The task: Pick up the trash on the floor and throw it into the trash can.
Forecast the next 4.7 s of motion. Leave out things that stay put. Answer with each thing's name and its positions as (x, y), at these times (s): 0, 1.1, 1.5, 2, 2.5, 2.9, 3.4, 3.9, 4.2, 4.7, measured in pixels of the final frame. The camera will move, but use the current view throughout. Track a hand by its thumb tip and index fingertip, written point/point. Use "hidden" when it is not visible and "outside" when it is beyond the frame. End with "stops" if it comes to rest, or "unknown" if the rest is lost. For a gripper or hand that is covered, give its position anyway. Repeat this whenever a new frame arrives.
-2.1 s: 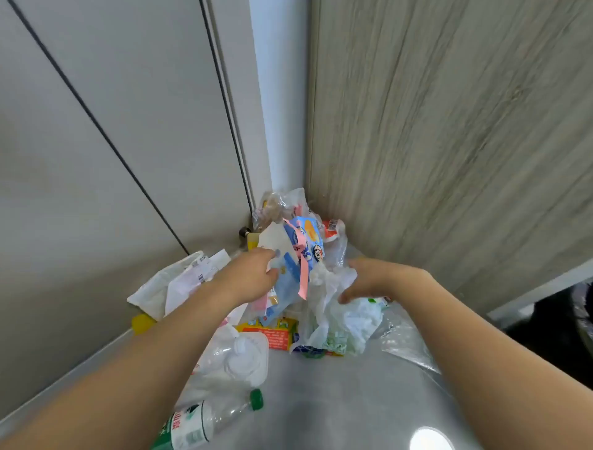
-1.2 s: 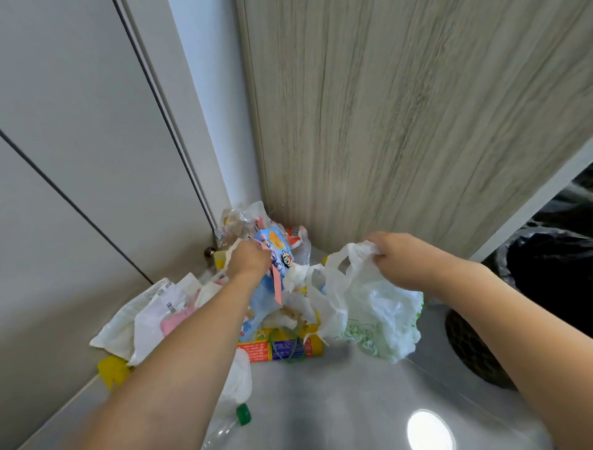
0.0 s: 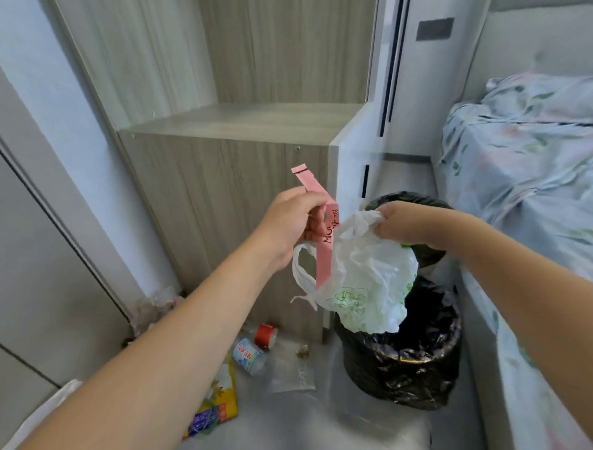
white plastic bag with green print: (366, 276) (394, 344) stops
pink paper strip: (326, 227) (388, 323) (392, 330) (371, 324) stops
green plastic ring: (203, 415) (203, 415) (203, 415) (203, 415) (203, 415) (203, 415) (206, 411) (149, 406) (81, 391) (85, 384)
left hand: (327, 201)/(327, 204) (393, 311)/(391, 319) (384, 343)/(376, 342) (366, 292)/(360, 296) (192, 363)/(194, 361) (166, 421)/(169, 420) (189, 435)/(201, 413) (159, 393)/(153, 397) (81, 389)/(79, 392) (81, 391)/(75, 399)
right hand: (374, 230)/(374, 236) (429, 302)/(430, 300) (429, 308)/(429, 309) (397, 307)/(395, 290) (254, 354)/(255, 348) (272, 373)/(274, 369) (246, 398)/(248, 399) (231, 371)/(233, 374) (156, 373)/(160, 370) (137, 387)/(140, 381)

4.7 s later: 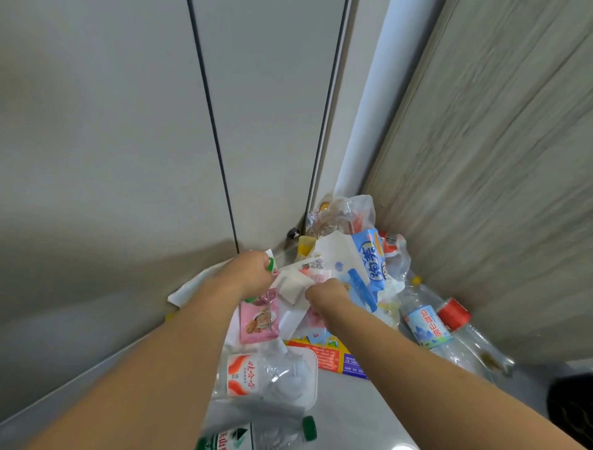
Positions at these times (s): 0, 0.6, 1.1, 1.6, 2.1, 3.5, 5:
green plastic ring: (269, 265) (265, 266) (374, 280) outside outside hidden hidden
small white carton: (293, 295) (300, 281) (495, 288) outside outside hidden hidden
white printed wrapper: (196, 288) hidden hidden hidden hidden hidden (238, 277)
small pink packet: (259, 318) (259, 318) (259, 318) (259, 318) (259, 318) (259, 318) (277, 301)
left hand: (265, 271)/(260, 278) (253, 272)/(252, 278) (372, 261)/(375, 269) outside outside (345, 273)/(341, 286) (221, 288)/(219, 293)
right hand: (311, 296)/(313, 291) (330, 274)/(324, 269) (541, 267)/(528, 273) outside outside (480, 332)/(466, 309) (291, 300)/(292, 309)

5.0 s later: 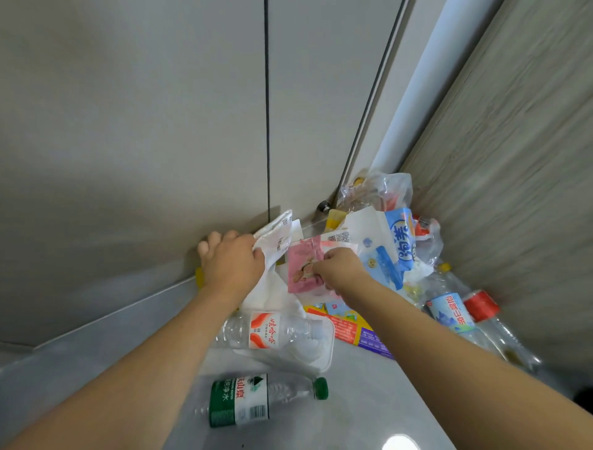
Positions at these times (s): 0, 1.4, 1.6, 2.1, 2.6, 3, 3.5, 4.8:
white printed wrapper: (269, 238) outside outside outside hidden hidden hidden hidden
small pink packet: (305, 265) outside outside hidden hidden hidden hidden hidden
white tissue: (271, 292) (271, 292) (271, 292) (271, 292) (271, 292) (271, 292) (271, 292) (365, 243)
gray-white flat sheet: hidden hidden hidden hidden hidden hidden (283, 237) (453, 251)
left hand: (252, 246)/(249, 252) outside outside outside outside (332, 257)/(334, 252) (263, 292)/(267, 280) (347, 203)/(350, 209)
right hand: (318, 267)/(318, 274) outside outside outside outside (455, 323)/(443, 290) (351, 295)/(350, 278) (506, 240)/(506, 253)

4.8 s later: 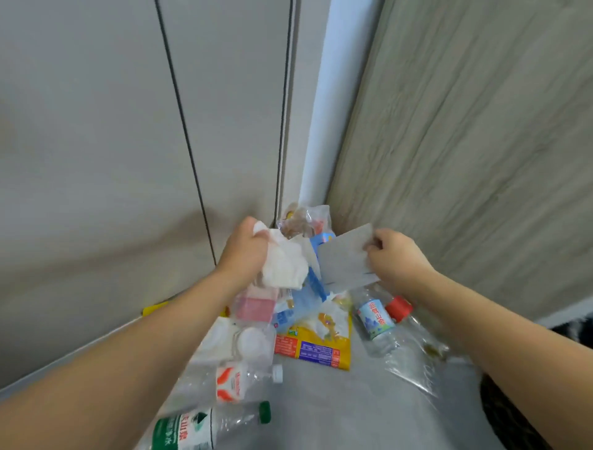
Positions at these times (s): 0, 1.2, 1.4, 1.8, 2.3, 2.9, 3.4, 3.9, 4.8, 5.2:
white tissue: (282, 260) outside stops
gray-white flat sheet: (348, 259) outside stops
yellow pouch: (159, 307) (159, 307) (159, 307) (159, 307) (159, 307) (159, 307) (165, 286) (172, 295) (176, 300) (176, 295)
translucent pink pouch: (256, 302) (256, 302) (256, 302) (256, 302) (256, 302) (250, 292) (252, 282) (272, 271) (269, 284) (272, 281)
left hand: (263, 230)/(266, 235) outside outside (589, 337)/(580, 326) (285, 276)/(285, 277) (202, 318)/(210, 308) (210, 305)/(210, 295) (204, 301)/(202, 291) (191, 296)/(197, 294) (188, 293)/(192, 288)
right hand: (376, 246)/(374, 254) outside outside outside (367, 299)/(362, 288) (265, 292)/(267, 291) (265, 275)/(262, 277) (284, 260)/(280, 265) (276, 269)/(274, 274) (279, 267)/(278, 272)

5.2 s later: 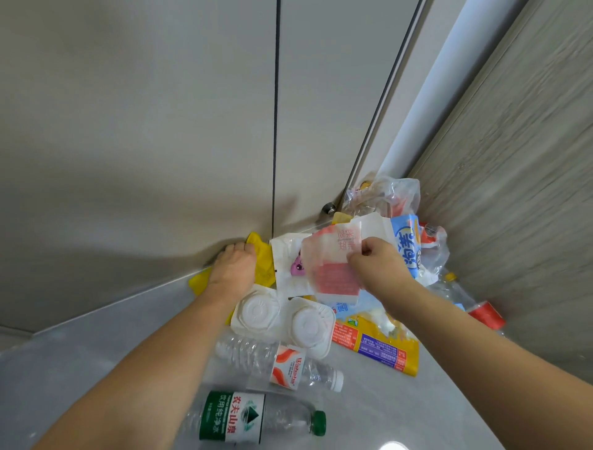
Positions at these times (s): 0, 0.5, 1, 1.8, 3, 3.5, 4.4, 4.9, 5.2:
yellow pouch: (236, 269) (342, 184) outside outside outside stops
translucent pink pouch: (332, 260) (420, 234) outside outside outside hidden hidden hidden hidden
clear wrapper with magenta label: (297, 267) (297, 267) (297, 267) (297, 267) (297, 267) (297, 267) (286, 256) (299, 240) (467, 213)
white pouch with barcode: (288, 269) (288, 269) (288, 269) (288, 269) (288, 269) (288, 269) (302, 271) (360, 243) outside
left hand: (241, 259)/(244, 254) (338, 154)/(340, 156) outside outside (498, 319)/(489, 302) (272, 274)/(263, 262) (295, 266)/(276, 262) (287, 239)/(286, 251) (439, 216)/(434, 216)
right hand: (356, 252)/(352, 257) (504, 243)/(492, 250) outside outside outside (365, 299)/(360, 275) (324, 286)/(320, 285) (401, 252)/(393, 252) outside

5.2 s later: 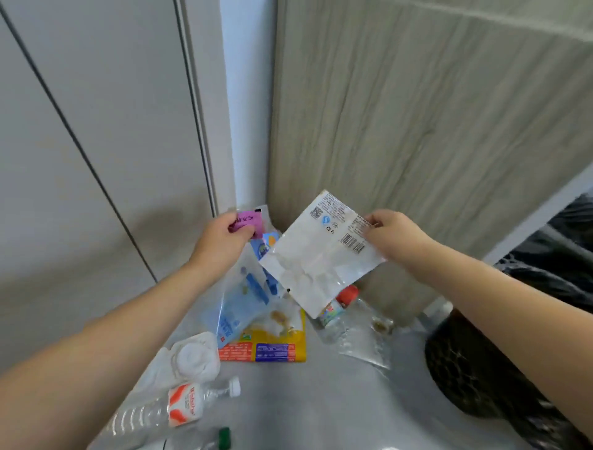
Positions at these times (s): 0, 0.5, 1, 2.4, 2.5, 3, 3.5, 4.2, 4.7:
clear wrapper with magenta label: (247, 224) (532, 279) (517, 330) hidden hidden hidden hidden (505, 332) (505, 332)
white pouch with barcode: (322, 252) (577, 303) (554, 355) hidden hidden hidden hidden (520, 348) (520, 348)
frosted plastic zip bag: hidden hidden hidden (203, 302) (203, 302) (194, 293) (213, 262) (501, 256) (571, 305)
clear crinkled plastic wrapper: hidden hidden hidden hidden hidden (284, 307) (313, 291) (566, 270) outside
left hand: (253, 229)/(255, 230) (553, 290)/(559, 286) (536, 334)/(524, 330) (178, 302)/(176, 299) (183, 304)/(182, 300) (234, 319)/(209, 310) (205, 274)/(206, 278) (470, 251)/(492, 256) (558, 301)/(561, 305)
right hand: (369, 230)/(360, 234) outside outside/(589, 355) (285, 318)/(286, 302) (284, 316)/(286, 302) (289, 307)/(294, 299) (317, 272)/(323, 284) outside outside

